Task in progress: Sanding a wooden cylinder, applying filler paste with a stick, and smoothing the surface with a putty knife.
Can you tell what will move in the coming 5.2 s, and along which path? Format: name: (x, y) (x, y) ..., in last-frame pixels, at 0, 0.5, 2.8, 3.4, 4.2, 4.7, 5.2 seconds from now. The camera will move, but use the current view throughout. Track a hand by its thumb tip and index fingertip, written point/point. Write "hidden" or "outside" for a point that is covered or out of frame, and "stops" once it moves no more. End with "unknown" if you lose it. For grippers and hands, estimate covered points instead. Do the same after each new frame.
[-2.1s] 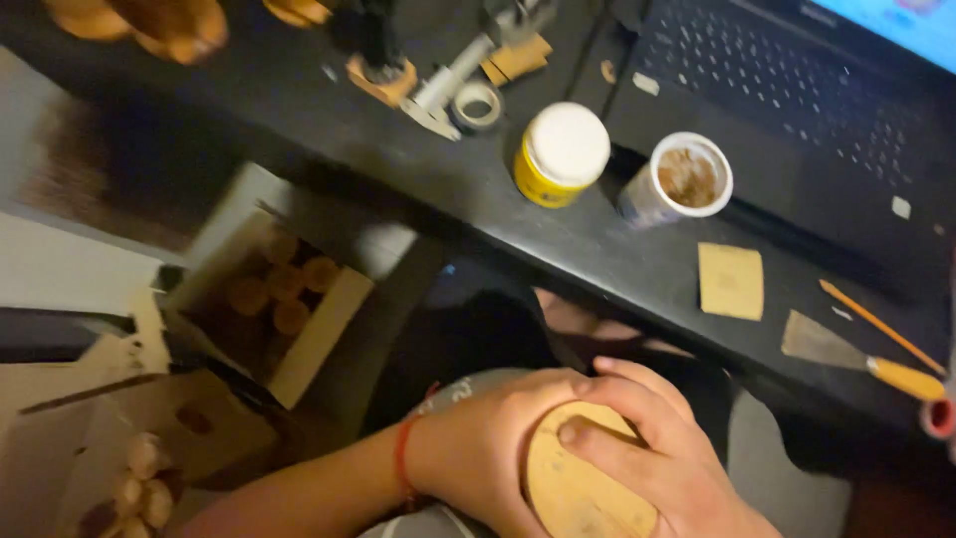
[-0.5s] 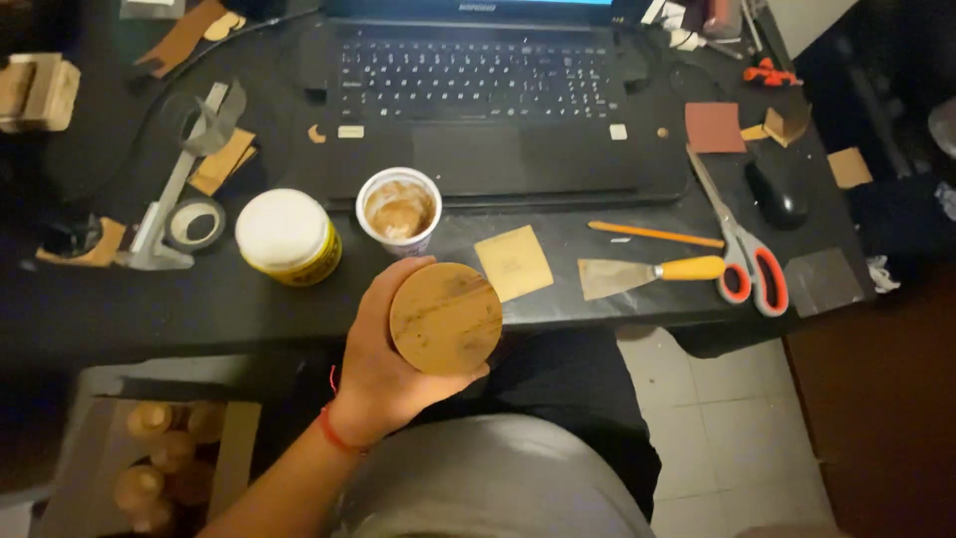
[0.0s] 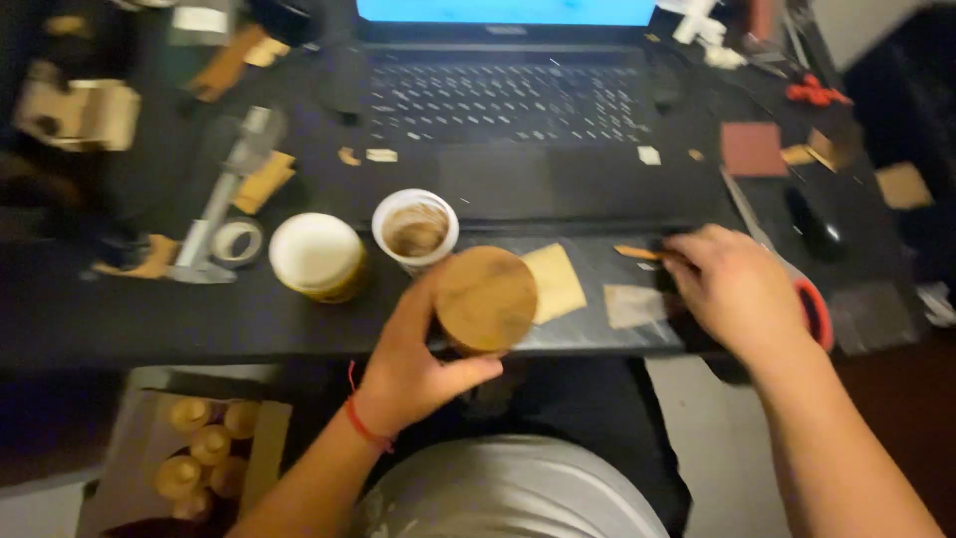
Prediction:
white cup of brown filler paste: (415, 230) (416, 240) (407, 441) (455, 463) (447, 431) (437, 375) (390, 280)
thin orange stick: (669, 259) (699, 246) (642, 484) outside (697, 412) (710, 361) (642, 262)
left hand: (496, 363)/(462, 266) (430, 287)/(369, 220) (421, 437)/(369, 370) (445, 447)/(422, 389) (443, 430)/(418, 357) (436, 405)/(399, 307) (423, 298)/(356, 240)
right hand: (668, 265)/(667, 248) (684, 255)/(687, 249) (782, 502)/(748, 506) outside/(532, 537) (723, 446)/(672, 421) (801, 373)/(727, 379) (688, 257)/(663, 260)

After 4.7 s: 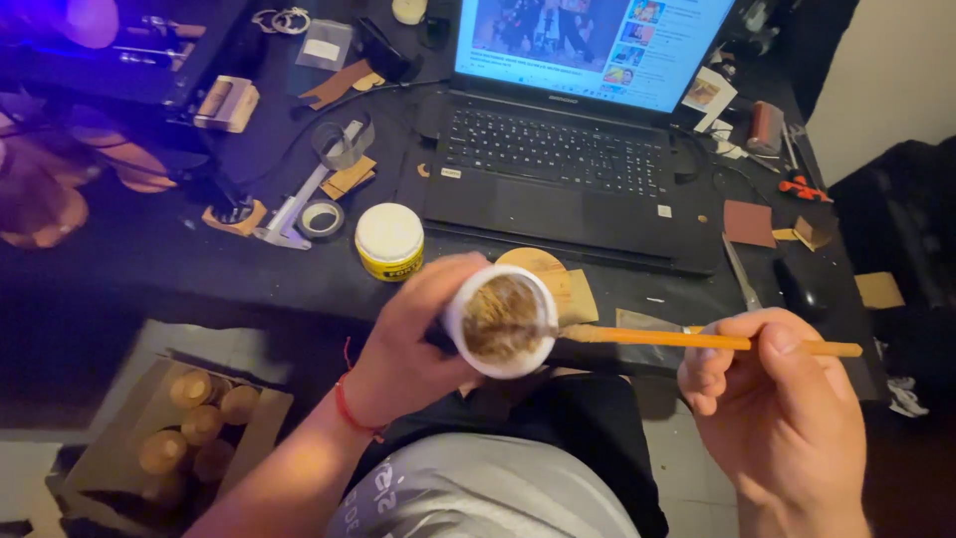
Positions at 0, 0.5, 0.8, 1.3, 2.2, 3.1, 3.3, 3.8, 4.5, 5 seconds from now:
white cup of brown filler paste: (502, 321) (452, 266) (465, 255) (466, 255) (458, 260) (461, 262) (462, 268) (456, 315) (466, 332) (480, 321)
thin orange stick: (708, 341) (650, 284) (639, 278) (645, 279) (627, 317) (633, 304) (628, 339) (503, 339) (514, 345) (563, 330)
left hand: (491, 352)/(481, 266) (475, 285)/(428, 231) (471, 275)/(443, 220) (463, 287)/(452, 228) (460, 303)/(433, 239) (463, 302)/(435, 239) (447, 285)/(434, 241) (441, 315)/(424, 284) (456, 336)/(439, 299) (461, 329)/(439, 286)
right hand: (772, 333)/(722, 333) (693, 282)/(674, 282) (677, 274)/(659, 277) (661, 278)/(654, 279) (644, 334)/(637, 332) (670, 335)/(673, 315) (657, 360)/(657, 336) (496, 349)/(499, 345) (497, 351)/(500, 340) (582, 331)/(590, 328)

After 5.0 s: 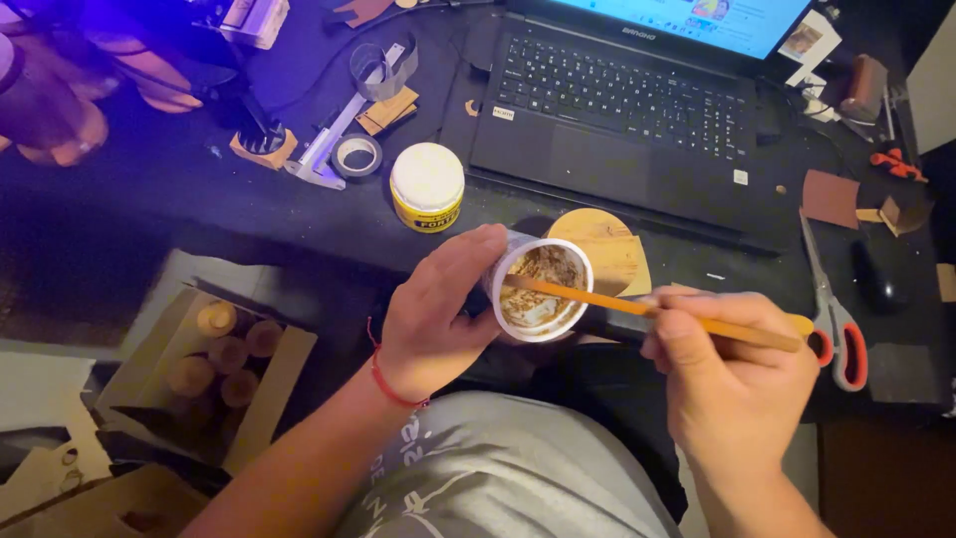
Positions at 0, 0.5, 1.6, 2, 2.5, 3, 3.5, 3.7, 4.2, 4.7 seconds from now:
white cup of brown filler paste: (538, 287) (491, 236) (500, 220) (499, 216) (514, 199) stops
thin orange stick: (645, 311) (749, 315) (739, 302) (718, 289) (765, 269) (761, 260) (703, 255) stops
left hand: (513, 293)/(498, 244) (486, 264)/(462, 206) (501, 259)/(469, 189) (504, 251)/(461, 188) (482, 269)/(469, 234) (598, 318)/(578, 221) (595, 314)/(594, 227) (593, 314)/(592, 225) (591, 319)/(587, 223) (601, 317)/(583, 215)
right hand: (666, 314)/(675, 310) (786, 332)/(782, 326) (768, 299)/(769, 315) (771, 270)/(763, 300) (808, 317)/(804, 303) (828, 280)/(801, 280) (756, 276)/(750, 261) (758, 313)/(744, 301) (783, 381)/(758, 325) (714, 329)/(734, 302)

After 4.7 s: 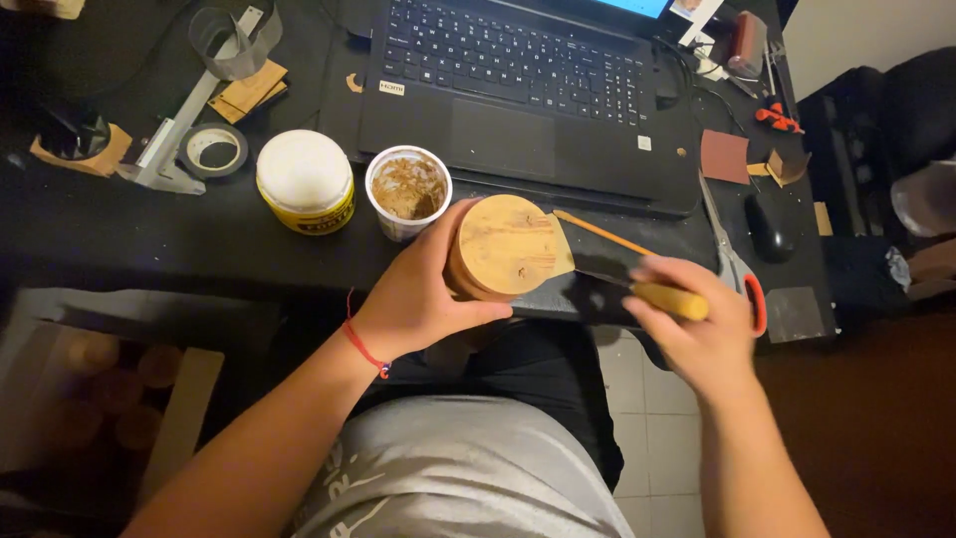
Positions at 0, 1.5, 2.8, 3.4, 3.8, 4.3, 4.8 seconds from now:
putty knife with yellow handle: (632, 285) (570, 317) (539, 358) (635, 227) (595, 182) (628, 192) (587, 183)
right hand: (630, 304)/(646, 276) (562, 312)/(570, 321) (538, 355)/(537, 337) (627, 222)/(638, 233) (581, 186)/(589, 194) (613, 200)/(623, 205) (575, 189)/(587, 201)

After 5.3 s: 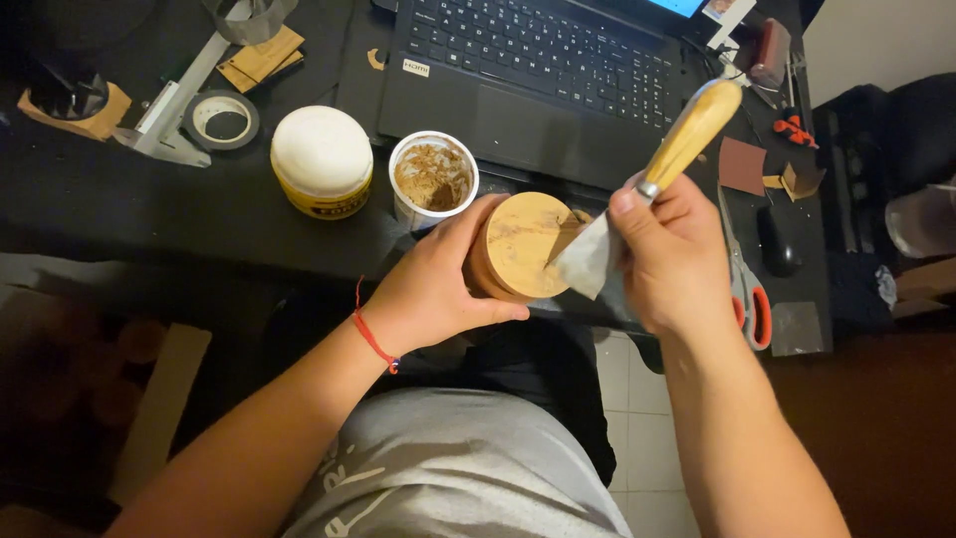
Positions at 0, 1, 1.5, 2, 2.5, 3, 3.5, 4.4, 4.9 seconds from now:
wooden cylinder: (530, 247) (530, 248) (531, 247) (530, 249) (532, 249) (533, 248) (532, 247) (550, 255) (541, 254)
putty knife with yellow handle: (645, 191) (570, 375) (610, 405) (657, 187) (656, 191) (667, 187) (652, 231) (716, 340) (729, 337)
left hand: (524, 318)/(506, 200) (525, 317)/(511, 206) (524, 318)/(505, 206) (526, 318)/(510, 208) (525, 319)/(510, 206) (526, 318)/(512, 206) (521, 317)/(496, 200) (577, 324)/(583, 249) (542, 322)/(552, 275)
right hand: (616, 194)/(624, 206) (557, 364)/(554, 338) (590, 395)/(584, 359) (629, 184)/(635, 199) (627, 190)/(634, 202) (638, 187)/(647, 200) (632, 239)/(639, 242) (708, 331)/(704, 345) (714, 332)/(707, 345)

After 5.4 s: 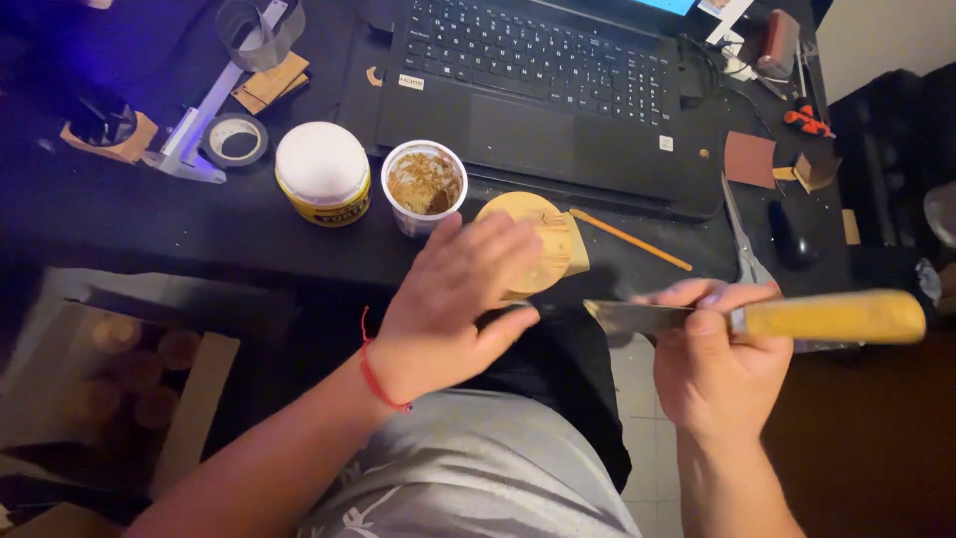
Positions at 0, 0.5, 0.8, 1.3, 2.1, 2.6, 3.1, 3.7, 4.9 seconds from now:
putty knife with yellow handle: (732, 320) (575, 371) (579, 382) (603, 379) (596, 368) (603, 375) (671, 359) (671, 142) (616, 153)
left hand: (532, 311)/(534, 245) (531, 311)/(487, 192) (525, 311)/(489, 197) (525, 312)/(491, 199) stops
right hand: (698, 313)/(709, 309) (555, 351)/(563, 347) (554, 358)/(570, 369) (582, 360)/(575, 343) (581, 354)/(567, 330) (586, 375)/(570, 345) (640, 358)/(640, 345) (640, 135)/(639, 155) (600, 147)/(607, 178)

